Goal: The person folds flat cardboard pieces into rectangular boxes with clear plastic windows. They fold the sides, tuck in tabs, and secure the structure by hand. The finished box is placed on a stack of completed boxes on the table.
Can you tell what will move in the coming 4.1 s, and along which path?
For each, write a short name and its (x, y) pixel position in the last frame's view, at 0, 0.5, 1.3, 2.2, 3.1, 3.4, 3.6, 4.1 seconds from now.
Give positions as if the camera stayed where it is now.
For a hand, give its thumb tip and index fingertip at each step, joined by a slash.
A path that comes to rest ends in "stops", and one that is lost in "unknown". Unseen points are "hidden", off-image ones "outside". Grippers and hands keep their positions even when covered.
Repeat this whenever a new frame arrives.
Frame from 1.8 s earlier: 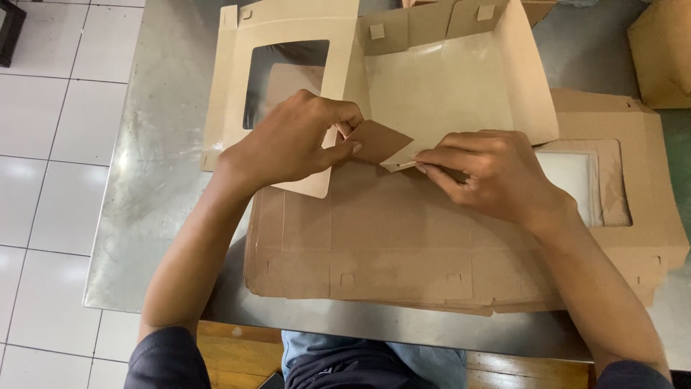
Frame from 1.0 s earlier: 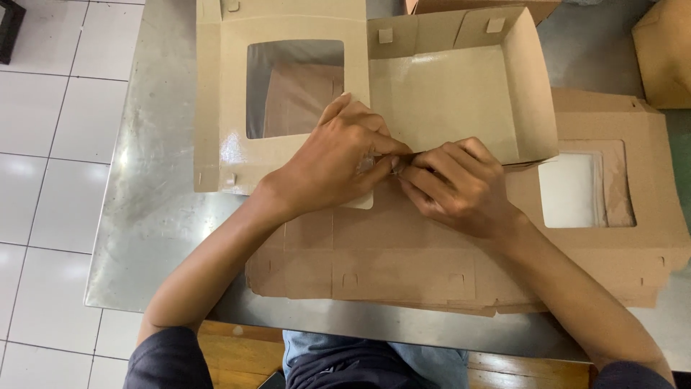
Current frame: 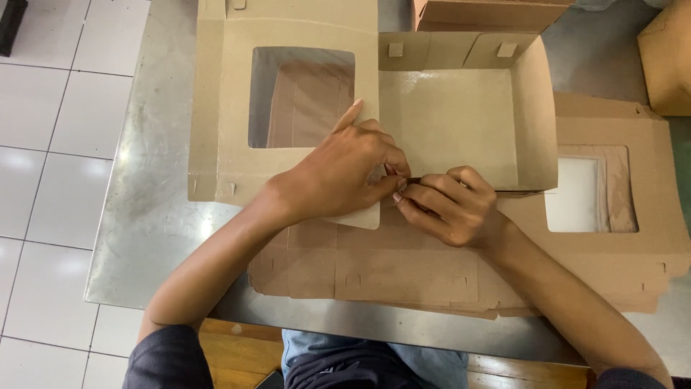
brown cardboard box with window lid: (380, 106) (373, 114) (349, 122) (376, 131) (387, 146) (418, 160) (422, 148) (404, 159)
left hand: (394, 184)/(404, 184) (395, 184)/(390, 196) (388, 196)/(391, 187) (370, 191)/(392, 195) (357, 223)/(381, 240) (359, 226)/(371, 250) (348, 211)/(366, 239) (381, 177)/(389, 164)
right hand: (398, 195)/(407, 205) (399, 192)/(397, 207) (402, 186)/(420, 175) (416, 200)/(414, 202) (414, 263)/(445, 273) (416, 244)/(428, 252) (475, 148)/(482, 132) (491, 188)/(484, 173)

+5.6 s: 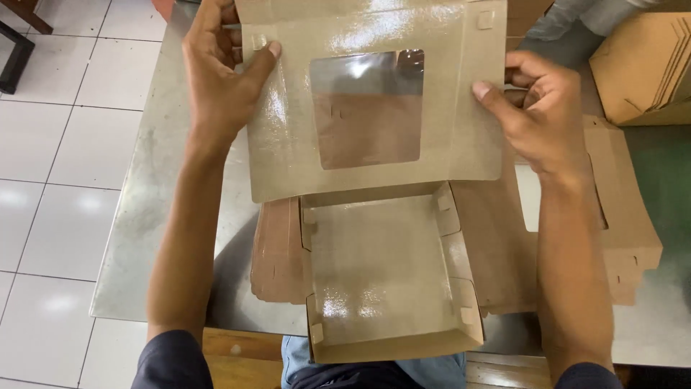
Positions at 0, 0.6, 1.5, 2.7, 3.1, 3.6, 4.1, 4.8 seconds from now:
brown cardboard box with window lid: (376, 184) (388, 158) (383, 132) (389, 128) (382, 123) (376, 145) (376, 144) (356, 139)
left hand: (276, 44)/(259, 15) (278, 33)/(235, 7) (282, 54)/(260, 20) (388, 119)/(375, 76) (403, 165)/(406, 160) (409, 164)/(406, 122) (432, 191)/(415, 132) (417, 167)/(409, 168)
right hand: (475, 83)/(479, 66) (480, 77)/(504, 120) (470, 94)/(471, 90) (458, 98)/(468, 85) (444, 108)/(448, 96) (421, 141)/(429, 117) (438, 127)/(430, 113) (462, 155)/(471, 152)

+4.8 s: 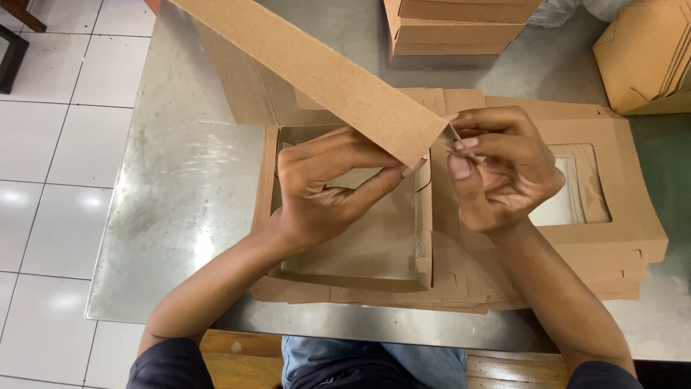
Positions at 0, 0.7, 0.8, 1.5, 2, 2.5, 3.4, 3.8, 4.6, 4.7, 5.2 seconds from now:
brown cardboard box with window lid: (345, 135) (346, 134) (346, 134) (327, 169) (326, 179) (323, 162) (325, 152) (312, 139) (317, 175) (322, 180) (369, 157)
left hand: (410, 164)/(401, 165) (416, 172)/(408, 166) (400, 159)/(397, 162) (416, 175)/(401, 187) (411, 178)/(398, 171) (409, 175)/(401, 176) (405, 162)/(391, 170) (391, 147)/(372, 151) (395, 161)/(400, 149) (391, 161)/(400, 144) (389, 167)/(397, 160)
right hand: (457, 150)/(467, 147) (448, 159)/(449, 149) (458, 148)/(464, 135) (448, 163)/(457, 158) (452, 160)/(451, 155) (446, 172)/(444, 160) (417, 170)/(450, 152) (459, 152)/(455, 152) (434, 147)/(448, 160) (438, 137)/(456, 154) (535, 66)/(552, 82)

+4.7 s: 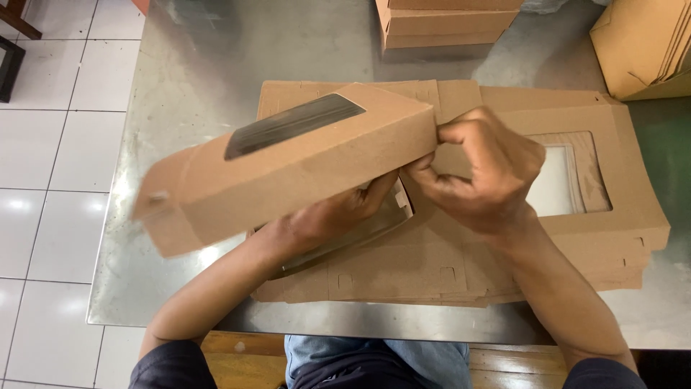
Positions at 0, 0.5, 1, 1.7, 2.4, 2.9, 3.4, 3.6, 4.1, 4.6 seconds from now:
brown cardboard box with window lid: (313, 178) (358, 154) (402, 117) (432, 117) (434, 103) (441, 105) (440, 105) (439, 105) (439, 109) (446, 112)
left hand: (383, 156)/(391, 139) (380, 163)/(387, 156) (324, 98)/(317, 82) (398, 186)/(404, 144) (388, 137)/(384, 136) (391, 143)/(387, 132) (395, 144)/(390, 131) (395, 143)/(392, 137) (384, 141)/(391, 138) (390, 139)/(392, 142)
right hand: (428, 131)/(447, 147) (525, 54)/(542, 70) (557, 26)/(564, 22) (391, 190)/(391, 198) (433, 126)/(446, 125) (419, 141)/(416, 144) (422, 139)/(440, 147) (422, 143)/(440, 149) (419, 149)/(434, 153) (418, 151)/(432, 154)

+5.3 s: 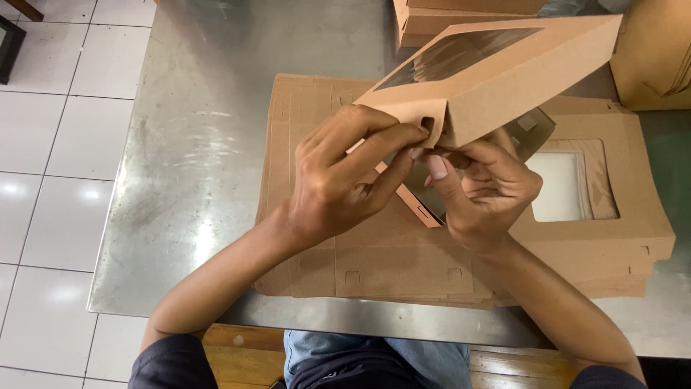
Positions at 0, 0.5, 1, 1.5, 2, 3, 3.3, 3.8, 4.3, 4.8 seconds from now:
brown cardboard box with window lid: (470, 113) (473, 112) (474, 120) (477, 106) (479, 117) (485, 124) (468, 120) (444, 116) (404, 116) (409, 105)
left hand: (408, 135)/(417, 132) (418, 146)/(422, 144) (419, 140)/(417, 140) (409, 128)/(407, 126) (417, 136)/(417, 129) (414, 136)/(407, 126) (361, 77)/(357, 77) (311, 48)/(307, 43) (267, 14)/(265, 22) (321, 44)/outside
right hand: (430, 156)/(444, 139) (453, 146)/(451, 151) (441, 149)/(457, 151) (444, 142)/(454, 144) (440, 151)/(444, 149) (433, 159)/(432, 140) (434, 162)/(425, 139) (507, 144)/(489, 136) (491, 102)/(513, 64) (470, 147)/(493, 125)

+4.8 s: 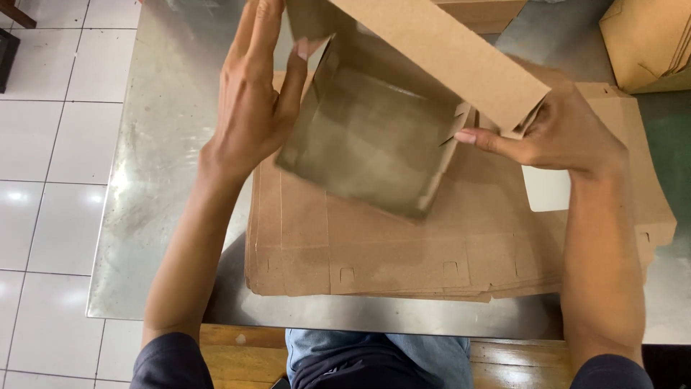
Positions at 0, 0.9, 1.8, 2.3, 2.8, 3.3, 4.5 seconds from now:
brown cardboard box with window lid: (394, 97) (382, 103) (373, 99) (363, 104) (375, 111) (385, 118) (377, 103)
left hand: (300, 38)/outside (326, 158)/(298, 106) (357, 209)/(297, 97) (335, 204)/(257, 87) (346, 197)/(288, 97) (374, 233)/(305, 118) (372, 224)/(346, 132)
right hand: (460, 138)/(483, 115) (424, 171)/(409, 102) (402, 176)/(400, 94) (385, 193)/(382, 115) (398, 202)/(384, 123) (420, 212)/(395, 134) (328, 198)/(357, 122)

